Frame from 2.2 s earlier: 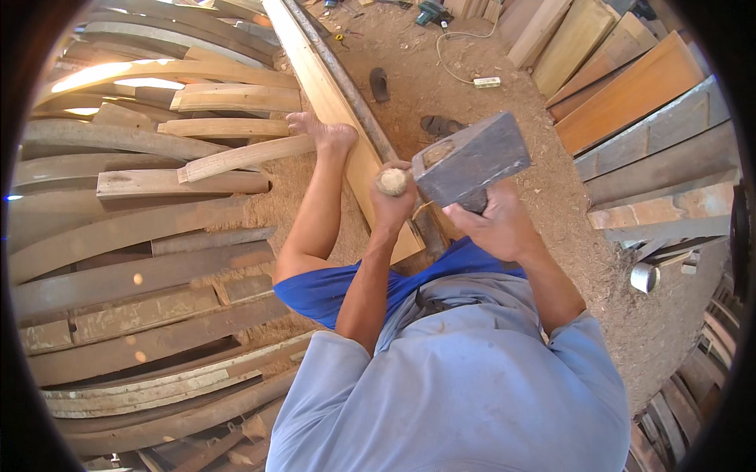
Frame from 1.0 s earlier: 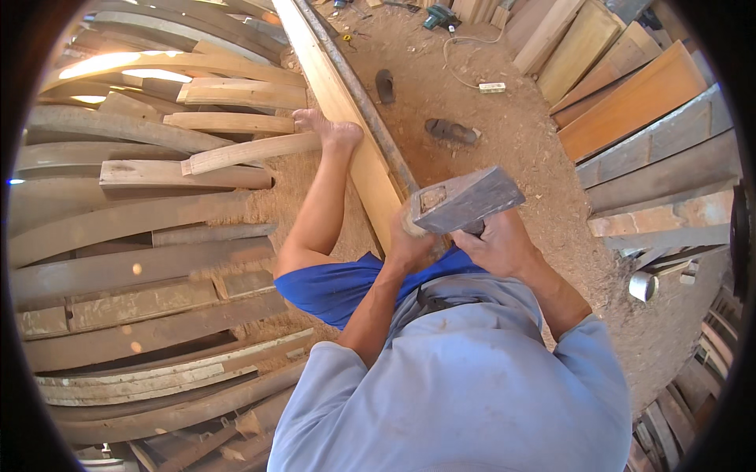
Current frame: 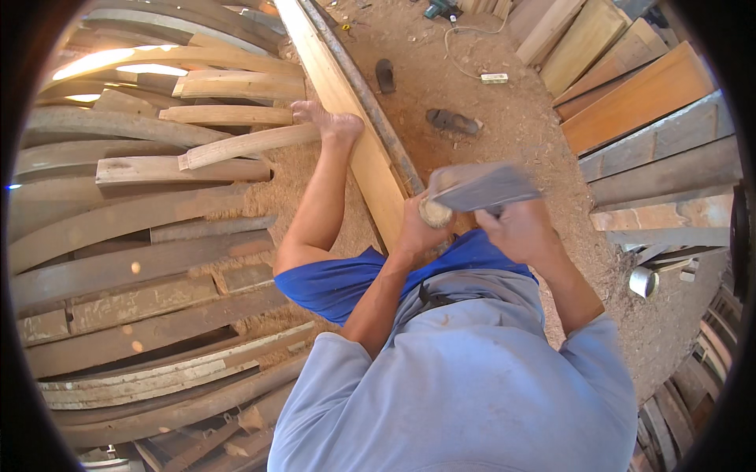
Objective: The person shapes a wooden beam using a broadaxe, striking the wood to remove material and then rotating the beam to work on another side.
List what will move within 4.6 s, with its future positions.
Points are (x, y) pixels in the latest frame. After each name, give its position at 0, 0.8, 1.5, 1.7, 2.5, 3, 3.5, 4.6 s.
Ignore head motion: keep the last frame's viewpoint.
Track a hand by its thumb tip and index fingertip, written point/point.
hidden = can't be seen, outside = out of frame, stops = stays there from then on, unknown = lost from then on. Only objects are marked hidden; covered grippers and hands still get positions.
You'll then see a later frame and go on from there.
broadaxe with dark handle: (487, 192) (523, 177) (513, 154) (520, 162) (546, 193) (571, 227) (576, 207) (524, 131)
chisel with worn wooden butt: (433, 214) (491, 182) (506, 191) (511, 200) (548, 228) (567, 258) hidden (540, 153)
long pale grooved wooden beam: (346, 116) (346, 116) (346, 116) (346, 116) (346, 116) (325, 80) (328, 72) (347, 55)
left hand: (453, 210)/(452, 199) (526, 246)/(544, 228) (401, 214)/(368, 194) (395, 202)/(363, 184) (283, 141)/(274, 138) (379, 181)/(350, 186) (386, 157)/(336, 152) (415, 168)/(395, 162)
right hand: (479, 216)/(480, 204) (507, 200)/(499, 188) (501, 164)/(498, 173) (508, 174)/(504, 181) (543, 214)/(540, 199) (563, 239)/(565, 235) (570, 222)/(574, 224) (526, 144)/(526, 141)

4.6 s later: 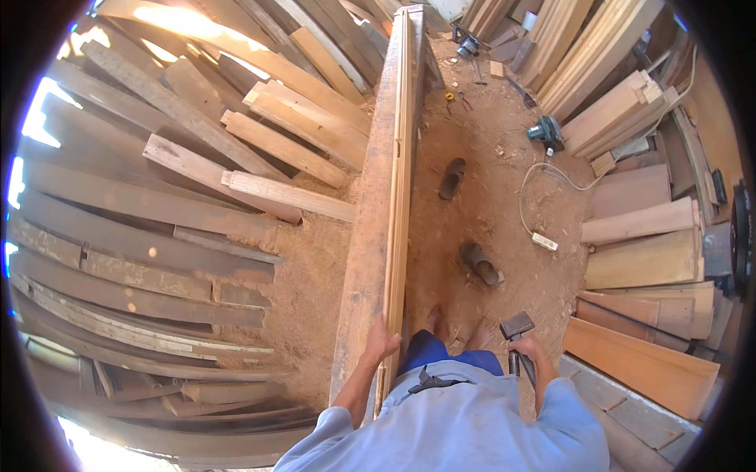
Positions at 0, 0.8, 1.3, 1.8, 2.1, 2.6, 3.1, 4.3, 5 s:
broadaxe with dark handle: (519, 334) (495, 335) (467, 351) (380, 336) (331, 379) (330, 375) (338, 296) (336, 300) (326, 305)
chisel with worn wooden butt: (514, 361) (484, 368) (462, 388) (309, 336) (317, 303) (325, 297) (329, 311) (329, 308) (326, 304)
long pale grooved wooden beam: (399, 206) (360, 290) (315, 302) stops
left hand: (395, 332)/(386, 314) (361, 290)/(364, 285) (366, 364)/(349, 336) (325, 336)/(315, 329) (332, 301)/(324, 301) (339, 295)/(331, 291) (342, 307)/(337, 299) (342, 303)/(335, 303) (340, 301)/(334, 299)
right hand: (508, 348)/(514, 341) (481, 348)/(487, 341) (456, 365)/(460, 359) (369, 348)/(376, 347) (319, 371)/(322, 354) (321, 368)/(321, 362) (335, 317)/(342, 308) (333, 327)/(330, 310) (325, 329)/(318, 314)

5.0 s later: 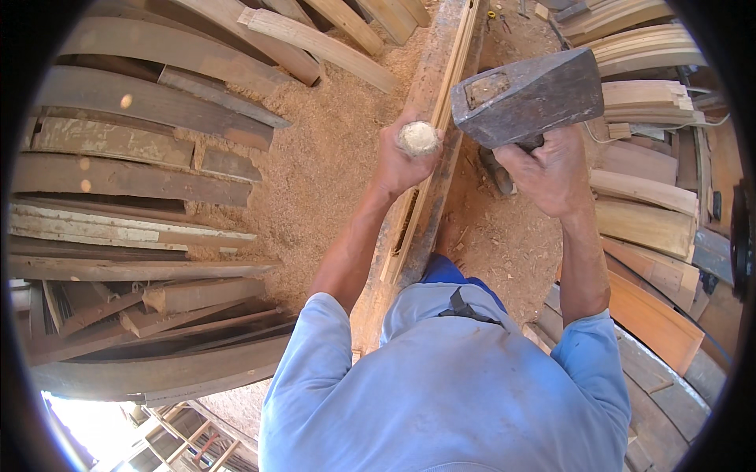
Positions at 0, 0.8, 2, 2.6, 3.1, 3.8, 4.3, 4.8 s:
broadaxe with dark handle: (526, 104) (477, 102) (471, 119) (500, 182) (549, 203) (508, 242) (509, 219) (547, 167)
chisel with worn wooden butt: (417, 139) (427, 146) (426, 153) (482, 198) (543, 237) (508, 268) (517, 248) (546, 210)
long pale grooved wooden beam: (441, 113) (441, 113) (441, 113) (441, 113) (457, 116) (458, 122) (441, 110) (466, 60)
left hand: (442, 137)/(433, 133) (447, 150)/(443, 132) (447, 155)/(446, 135) (508, 250)/(526, 229) (430, 251)/(409, 214) (443, 261)/(420, 219) (408, 250)/(396, 222) (440, 143)/(410, 125)
right hand: (501, 142)/(494, 118) (475, 131)/(489, 125) (478, 147)/(491, 143) (498, 205)/(494, 195) (537, 218)/(536, 213) (498, 253)/(500, 250) (503, 233)/(501, 229) (540, 185)/(536, 178)

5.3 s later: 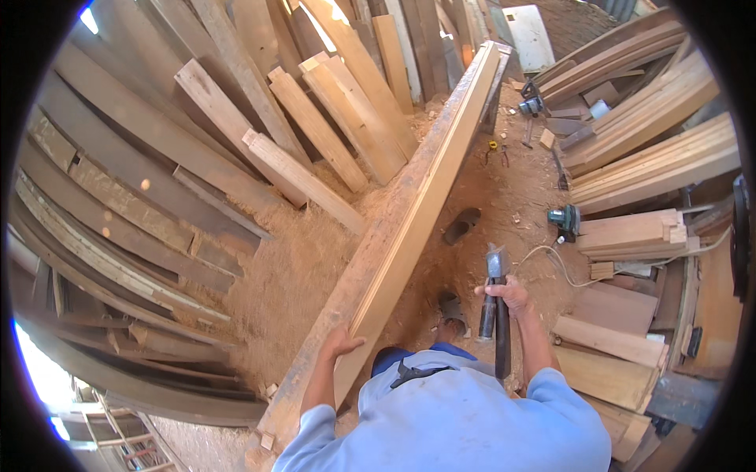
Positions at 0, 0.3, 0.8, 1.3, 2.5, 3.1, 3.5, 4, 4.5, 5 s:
broadaxe with dark handle: (500, 281) (473, 281) (459, 280) (465, 285) (553, 146) (423, 228) (392, 294) (384, 311) (372, 332) (357, 309)
chisel with worn wooden butt: (488, 313) (461, 272) (450, 267) (458, 271) (501, 225) (431, 263) (419, 315) (408, 320) (415, 336) (400, 311)
long pale grooved wooden beam: (419, 212) (434, 237) (446, 235) (449, 232) (487, 126) (211, 268) (194, 405) (262, 453) (333, 396) (350, 345)
left hand: (363, 342)/(354, 322) (377, 398)/(376, 390) (390, 378)/(388, 380) (408, 373)/(396, 369) (436, 298)/(423, 285) (279, 274)/(273, 261) (284, 383)/(281, 368) (301, 442)/(299, 429) (318, 446)/(318, 428) (315, 425)/(320, 407)
right hand: (489, 289)/(488, 286) (472, 251)/(468, 253) (461, 252)/(455, 252) (471, 255)/(470, 259) (541, 143)/(524, 116) (414, 239)/(401, 231) (394, 305)/(386, 301) (383, 323)/(380, 322) (385, 340)/(380, 330) (372, 318)/(373, 309)

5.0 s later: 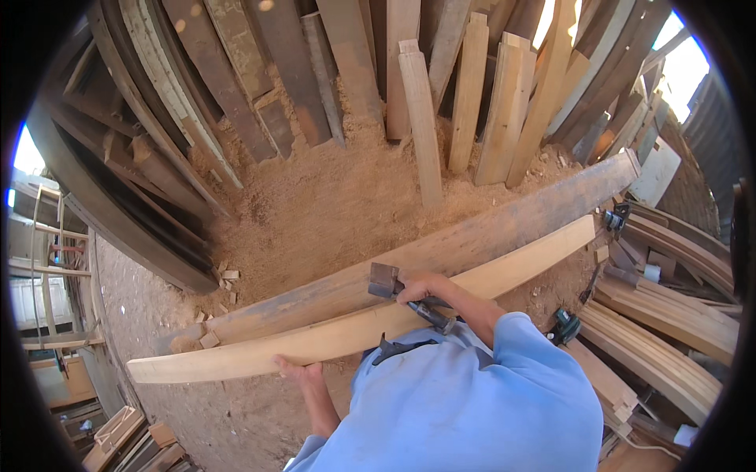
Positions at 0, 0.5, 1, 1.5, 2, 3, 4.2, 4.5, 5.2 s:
broadaxe with dark handle: (392, 284) (456, 224) (468, 220) (529, 250) (573, 284) (632, 281) (650, 210) (649, 209) (696, 207)
chisel with worn wooden butt: (430, 315) (484, 261) (487, 258) (516, 296) (556, 312) (622, 281) (648, 172) (639, 176) (634, 173)
long pale grooved wooden beam: (378, 324) (441, 266) (471, 250) (496, 239) (557, 207) (608, 178) stops
left hand: (271, 358)/(284, 341) (389, 305)/(391, 310) (392, 298)/(404, 263) (445, 286)/(464, 251) (530, 240)/(537, 206) (632, 256)/(649, 260) (650, 184)/(650, 180) (641, 186)/(642, 182) (636, 181)/(637, 180)
right hand: (404, 305)/(405, 293) (462, 242)/(463, 232) (471, 231)/(470, 222) (518, 265)/(518, 260) (564, 292)/(564, 291) (632, 273)/(627, 273) (646, 191)/(646, 193) (642, 190)/(642, 194) (681, 180)/(681, 184)

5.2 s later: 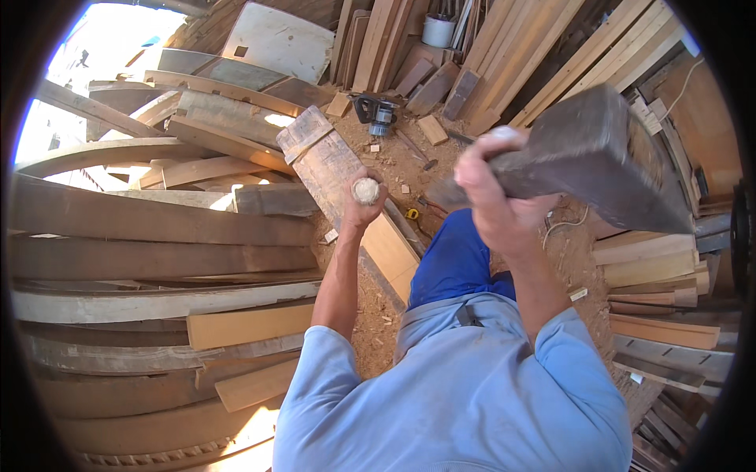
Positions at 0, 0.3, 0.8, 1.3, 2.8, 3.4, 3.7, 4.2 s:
broadaxe with dark handle: (585, 159) (396, 195) (467, 182) (562, 211) (567, 173) (403, 152) (403, 152) (418, 153)
chisel with worn wooden butt: (366, 192) (377, 214) (366, 178) (394, 200) (371, 165) (379, 170) (369, 178) (352, 167)
left hand: (383, 185)/(379, 181) (399, 199)/(395, 183) (381, 168)/(378, 165) (412, 190)/(407, 190) (388, 157)/(387, 153) (397, 162)/(395, 153) (388, 171)/(385, 157) (369, 158)/(364, 153)
right hand: (457, 172)/(464, 166) (426, 212)/(430, 202) (446, 220)/(444, 204) (505, 237)/(507, 215) (503, 196)/(508, 184) (433, 178)/(438, 173) (418, 179)/(418, 173) (420, 194)/(419, 181)

